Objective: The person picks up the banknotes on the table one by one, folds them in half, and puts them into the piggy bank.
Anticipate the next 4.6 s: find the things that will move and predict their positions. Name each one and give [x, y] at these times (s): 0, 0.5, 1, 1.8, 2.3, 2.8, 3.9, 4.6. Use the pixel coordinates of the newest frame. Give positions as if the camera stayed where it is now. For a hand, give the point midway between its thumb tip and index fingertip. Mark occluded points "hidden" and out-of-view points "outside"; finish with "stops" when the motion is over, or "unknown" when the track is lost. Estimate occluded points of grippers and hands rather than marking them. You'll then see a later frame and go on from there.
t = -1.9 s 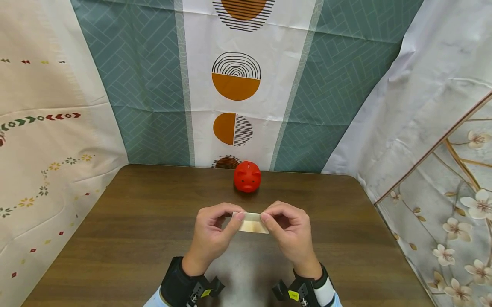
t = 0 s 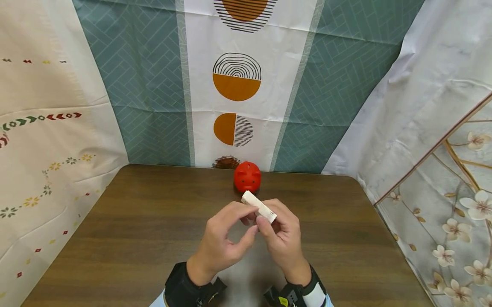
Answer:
pale folded banknote: [259, 207] [259, 213] [256, 220] [257, 219] [255, 217] [254, 216] [254, 221] [254, 224]
left hand: [253, 217] [246, 216] [251, 221] [245, 218] [243, 216] [242, 213] [248, 220] [250, 221]

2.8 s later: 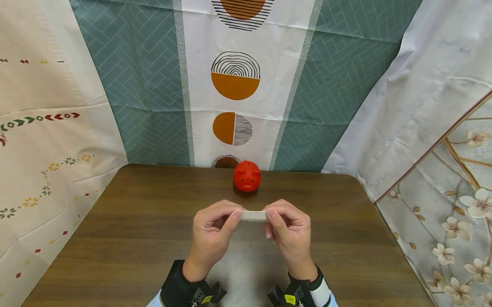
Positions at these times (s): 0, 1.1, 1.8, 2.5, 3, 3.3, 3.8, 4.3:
left hand: [241, 213] [247, 220] [249, 221] [244, 218] [241, 215] [238, 207] [244, 213] [243, 216]
right hand: [264, 213] [255, 220] [253, 221] [259, 218] [263, 215] [266, 211] [260, 215] [258, 218]

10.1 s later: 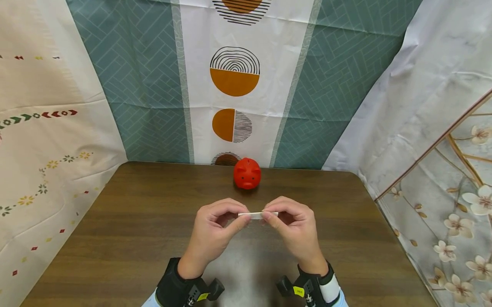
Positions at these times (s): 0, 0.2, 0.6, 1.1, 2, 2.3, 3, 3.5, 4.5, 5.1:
pale folded banknote: [258, 216] [257, 217] [255, 219] [254, 216] [258, 179] [256, 165] [252, 157] [250, 160] [251, 160] [247, 156]
left hand: [247, 218] [247, 218] [250, 220] [249, 218] [245, 182] [244, 171] stops
right hand: [261, 215] [259, 217] [254, 220] [252, 219] [260, 178] [257, 163] [254, 156] [251, 158] [252, 157] [244, 153]

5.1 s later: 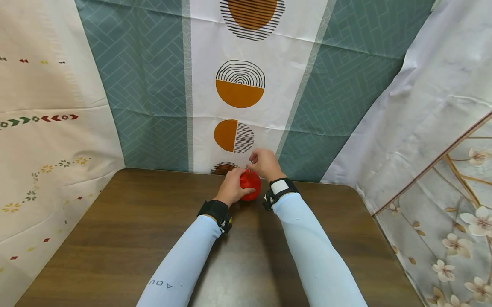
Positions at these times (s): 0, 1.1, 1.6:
right hand: [247, 163] [245, 175] [246, 178]

